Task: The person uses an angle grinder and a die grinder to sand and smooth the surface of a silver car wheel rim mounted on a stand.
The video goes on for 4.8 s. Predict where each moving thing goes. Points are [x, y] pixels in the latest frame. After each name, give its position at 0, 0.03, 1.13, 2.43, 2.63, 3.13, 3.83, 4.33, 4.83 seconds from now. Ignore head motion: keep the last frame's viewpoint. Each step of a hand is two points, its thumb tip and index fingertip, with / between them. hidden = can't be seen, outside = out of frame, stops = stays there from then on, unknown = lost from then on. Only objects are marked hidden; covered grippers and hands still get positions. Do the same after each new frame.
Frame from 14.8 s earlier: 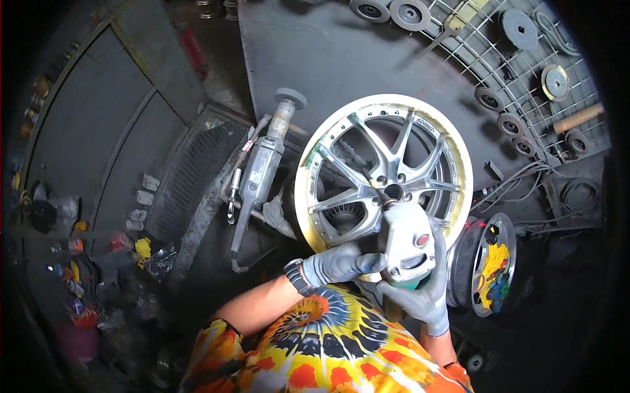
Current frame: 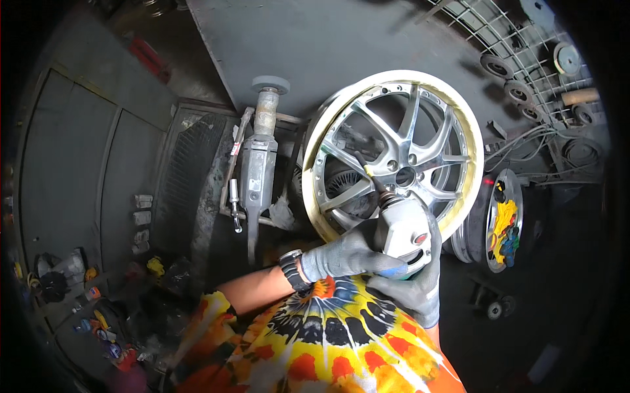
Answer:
green and black angle grinder with sanding shaft: [404, 244] [405, 242] [438, 259] [417, 228] [407, 226] [389, 225] [390, 228] [384, 226] [383, 227]
left hand: [397, 265]/[410, 226] [400, 263]/[412, 226] [308, 243]/[321, 251] [440, 195]/[428, 191] [423, 194]/[415, 193] [405, 189]/[400, 190] [403, 191]/[401, 184] [398, 195]/[393, 186] [399, 194]/[395, 187]
right hand: [371, 286]/[419, 210] [373, 281]/[422, 211] [469, 246]/[446, 226] [451, 210]/[425, 188] [438, 205]/[416, 186] [415, 198]/[395, 191] [417, 202]/[395, 193] [411, 201]/[391, 189] [409, 201]/[389, 196]

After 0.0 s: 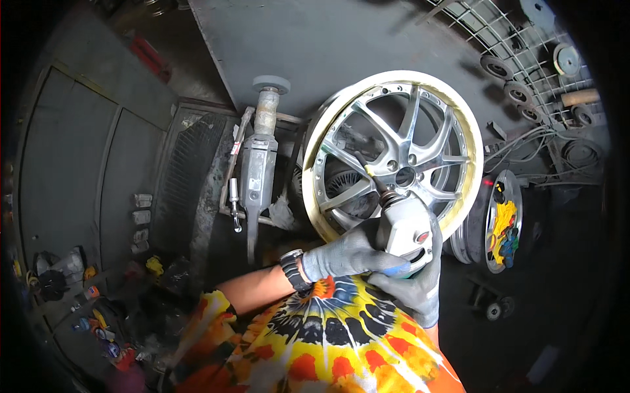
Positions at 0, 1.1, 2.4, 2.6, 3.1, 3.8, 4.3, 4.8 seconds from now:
green and black angle grinder with sanding shaft: [405, 242] [438, 259] [416, 228] [406, 226] [389, 225] [389, 228] [384, 226] [383, 227]
left hand: [399, 263]/[412, 226] [308, 243]/[320, 251] [439, 195]/[427, 191] [422, 194]/[414, 194] [405, 189]/[399, 190] [403, 191]/[401, 184] [397, 195]/[393, 186] [398, 194]/[395, 187]
right hand: [372, 280]/[422, 210] [468, 246]/[445, 226] [450, 211]/[424, 188] [437, 205]/[415, 186] [415, 198]/[395, 191] [417, 202]/[394, 193] [411, 201]/[390, 189] [408, 201]/[389, 196]

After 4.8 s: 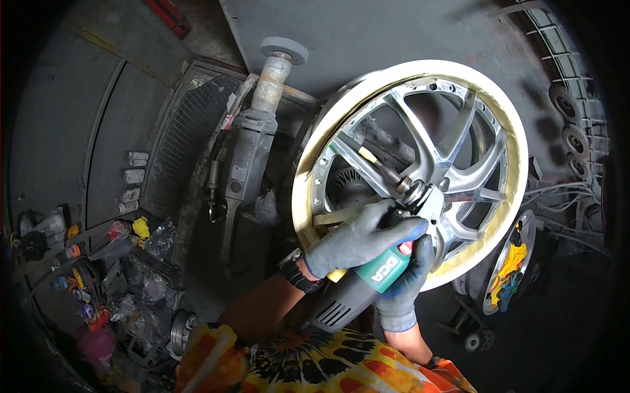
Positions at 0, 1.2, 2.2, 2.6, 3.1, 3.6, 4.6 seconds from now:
green and black angle grinder with sanding shaft: [386, 264] [391, 272] [384, 253] [381, 248] [382, 247] [386, 258] [390, 263]
left hand: [418, 231]/[415, 217] [424, 237]/[422, 225] [426, 222]/[417, 212] [430, 217]/[419, 214] [428, 218]/[416, 212] [430, 226]/[424, 216] [435, 230]/[428, 220]
right hand: [426, 237]/[404, 225] [436, 246]/[412, 227] [435, 241]/[420, 214] [434, 235]/[414, 205] [432, 231]/[413, 207] [436, 245]/[421, 217] [434, 245]/[420, 225]

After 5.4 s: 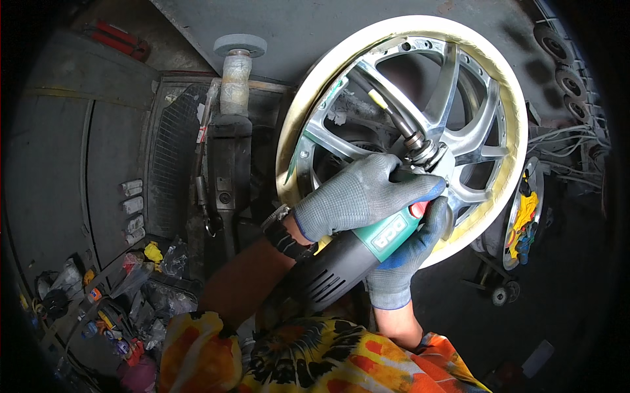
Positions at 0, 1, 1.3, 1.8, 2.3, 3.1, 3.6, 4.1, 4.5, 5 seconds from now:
green and black angle grinder with sanding shaft: [390, 229] [391, 234] [398, 244] [400, 238] [400, 236] [398, 239] [400, 239] [401, 234] stops
left hand: [433, 187]/[411, 187] [431, 189]/[415, 183] [438, 199]/[428, 185] [434, 192]/[426, 181] [435, 189]/[423, 180] [430, 195]/[415, 187] [432, 191]/[415, 186] [433, 189]/[416, 182] stops
right hand: [444, 204]/[421, 173] [442, 204]/[417, 179] [453, 220]/[425, 184] [455, 216]/[426, 181] [452, 212]/[424, 179] unknown

